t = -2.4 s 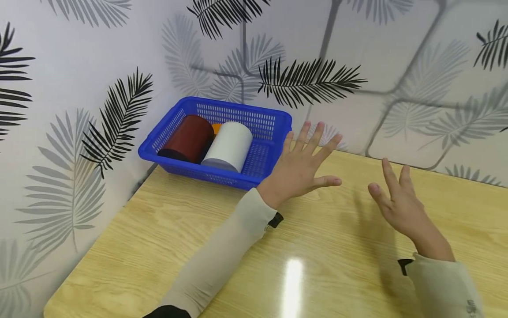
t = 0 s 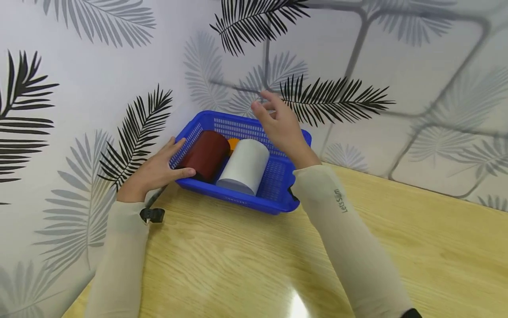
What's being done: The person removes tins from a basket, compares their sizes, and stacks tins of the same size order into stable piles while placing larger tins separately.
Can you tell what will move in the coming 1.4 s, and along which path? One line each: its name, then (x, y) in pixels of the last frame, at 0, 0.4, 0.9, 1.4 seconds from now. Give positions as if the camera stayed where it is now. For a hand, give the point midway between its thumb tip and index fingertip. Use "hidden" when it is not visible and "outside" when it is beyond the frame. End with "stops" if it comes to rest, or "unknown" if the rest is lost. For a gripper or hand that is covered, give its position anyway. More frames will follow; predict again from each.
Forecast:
right hand: (258, 102) (252, 126) (253, 150) (246, 149)

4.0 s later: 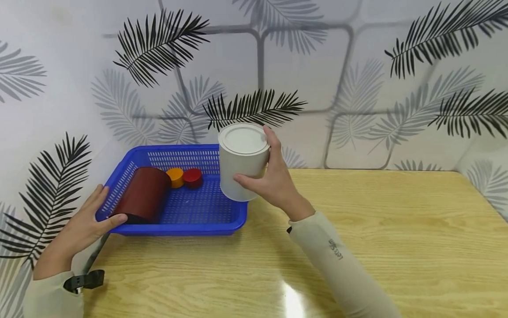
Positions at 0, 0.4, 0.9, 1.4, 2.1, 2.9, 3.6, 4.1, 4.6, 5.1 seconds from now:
large white tin: (243, 162) (264, 156) (292, 164) (311, 166) (342, 171) (356, 172) stops
right hand: (252, 153) (272, 150) (295, 156) (313, 158) (344, 162) (358, 163) (360, 162) (370, 153) (361, 129) (276, 131)

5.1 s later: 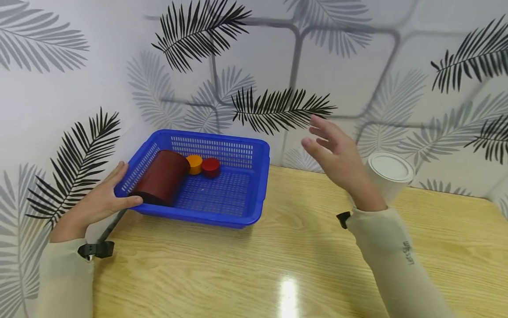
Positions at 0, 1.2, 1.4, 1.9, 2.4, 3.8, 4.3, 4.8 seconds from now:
large dark red tin: (161, 178) (161, 178) (161, 178) (161, 179) (159, 180) (191, 142) (244, 161) (319, 182)
right hand: (304, 131) (190, 137) (187, 151) (185, 161) (178, 163) (210, 121) (260, 144) (326, 178)

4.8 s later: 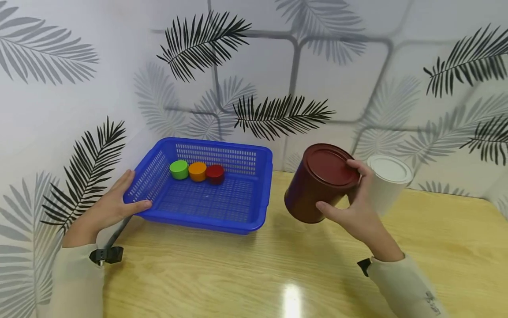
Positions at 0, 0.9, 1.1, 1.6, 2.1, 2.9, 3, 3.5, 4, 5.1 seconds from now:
large dark red tin: (320, 183) (401, 230) (402, 232) (396, 235) (400, 233) stops
right hand: (326, 180) (403, 222) (404, 226) (400, 227) (398, 209) (308, 167) (298, 164) (256, 151) (222, 138) (218, 170)

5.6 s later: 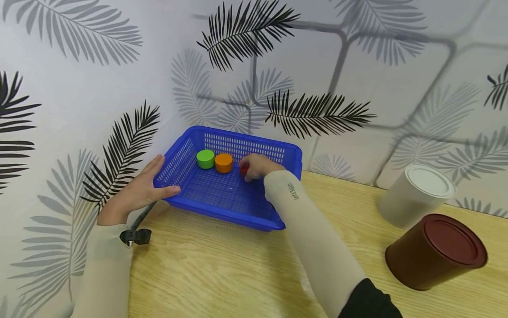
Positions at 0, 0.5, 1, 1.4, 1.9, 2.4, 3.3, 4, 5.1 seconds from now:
small red tin: (246, 169) (240, 154) (255, 140) (289, 142) (322, 177) (330, 184) (330, 189) stops
right hand: (244, 171) (241, 156) (254, 140) (284, 143) (315, 174) (323, 181) (326, 181) (327, 152) (242, 134)

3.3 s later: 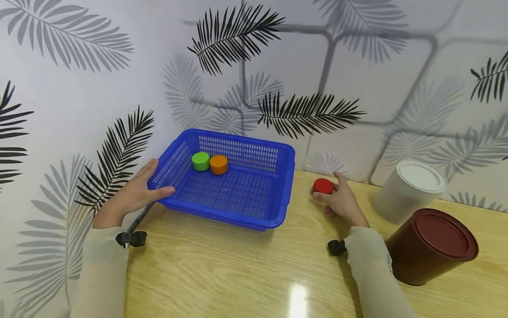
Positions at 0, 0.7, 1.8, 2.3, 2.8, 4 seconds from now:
small orange tin: (218, 164) (218, 164) (218, 164) (219, 166) (226, 169) (228, 139)
right hand: (320, 180) (317, 151) (235, 136) (225, 166) (229, 162) (230, 136)

